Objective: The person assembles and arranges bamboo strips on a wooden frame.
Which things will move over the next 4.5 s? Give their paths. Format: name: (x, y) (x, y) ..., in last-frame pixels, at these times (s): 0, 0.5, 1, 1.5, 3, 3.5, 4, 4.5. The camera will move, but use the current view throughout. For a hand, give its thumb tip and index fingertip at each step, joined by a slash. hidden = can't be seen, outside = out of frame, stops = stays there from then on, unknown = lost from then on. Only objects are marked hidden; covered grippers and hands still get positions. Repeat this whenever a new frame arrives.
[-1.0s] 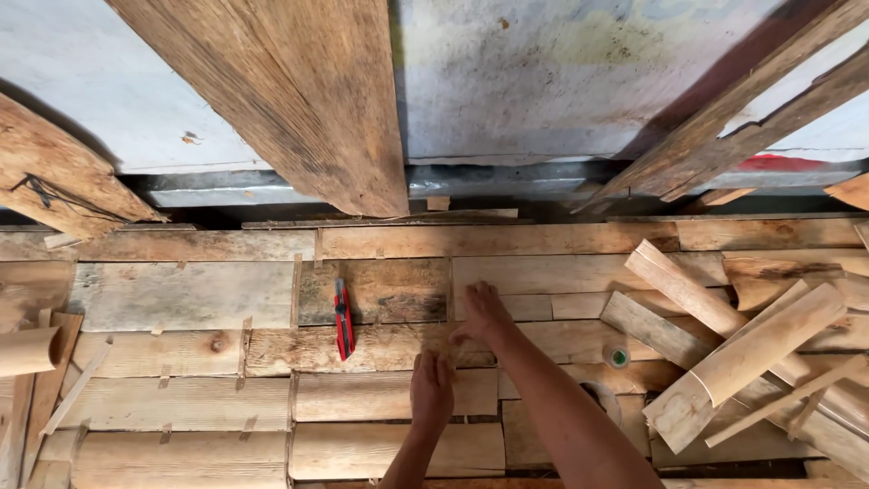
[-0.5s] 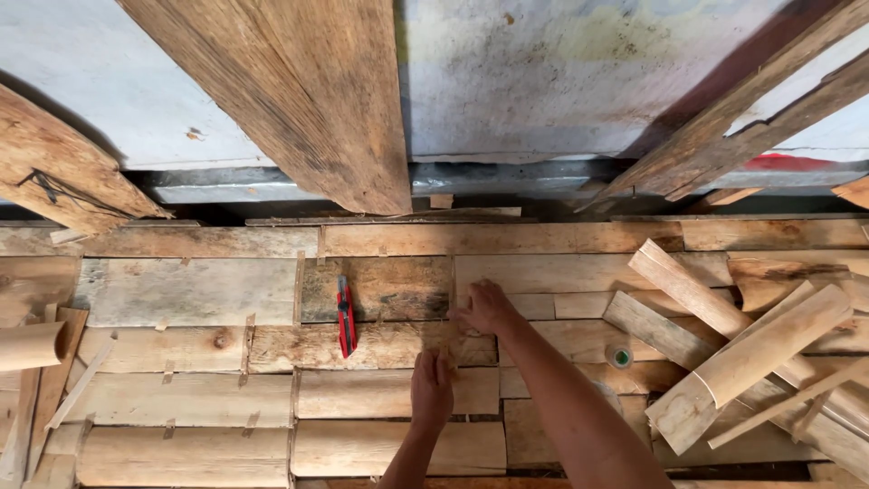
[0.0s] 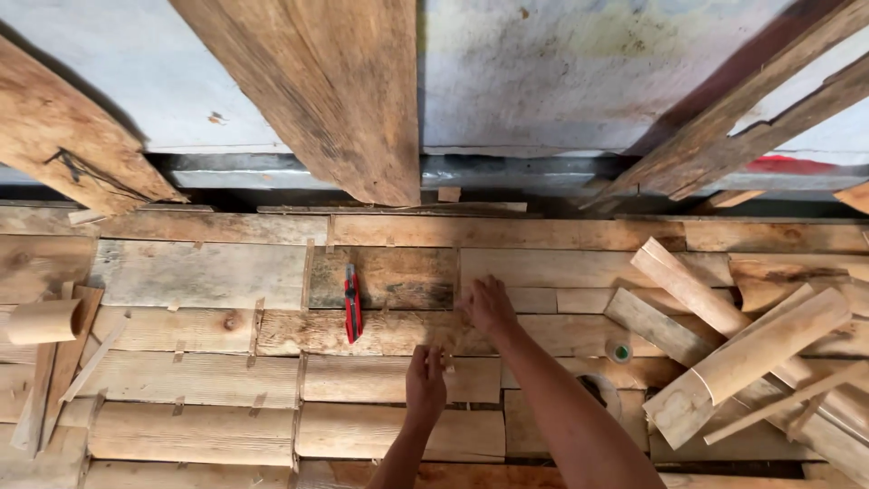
strip of brown tape: (445, 361) (457, 390) (494, 411) (495, 396) (492, 398) (517, 380) stops
left hand: (436, 348)/(441, 357) (449, 395)/(453, 393) (471, 439)/(467, 422) (451, 438)/(442, 401) (470, 420)/(453, 386) (490, 385)/(478, 372) (504, 351)/(496, 353) (505, 349)/(498, 352)
right hand: (459, 305)/(475, 288) (469, 373)/(471, 385) (489, 417)/(493, 421) (489, 412)/(495, 400) (489, 418)/(494, 419) (516, 393)/(520, 370) (519, 375)/(523, 366) (520, 379)/(523, 374)

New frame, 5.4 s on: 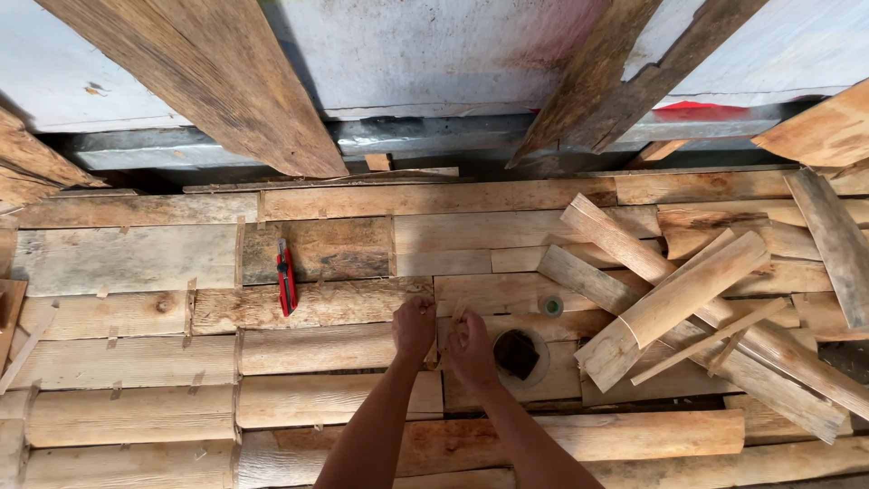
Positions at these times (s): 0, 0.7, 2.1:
left hand: (433, 305)/(431, 304) (433, 310)/(442, 294) (452, 325)/(444, 278)

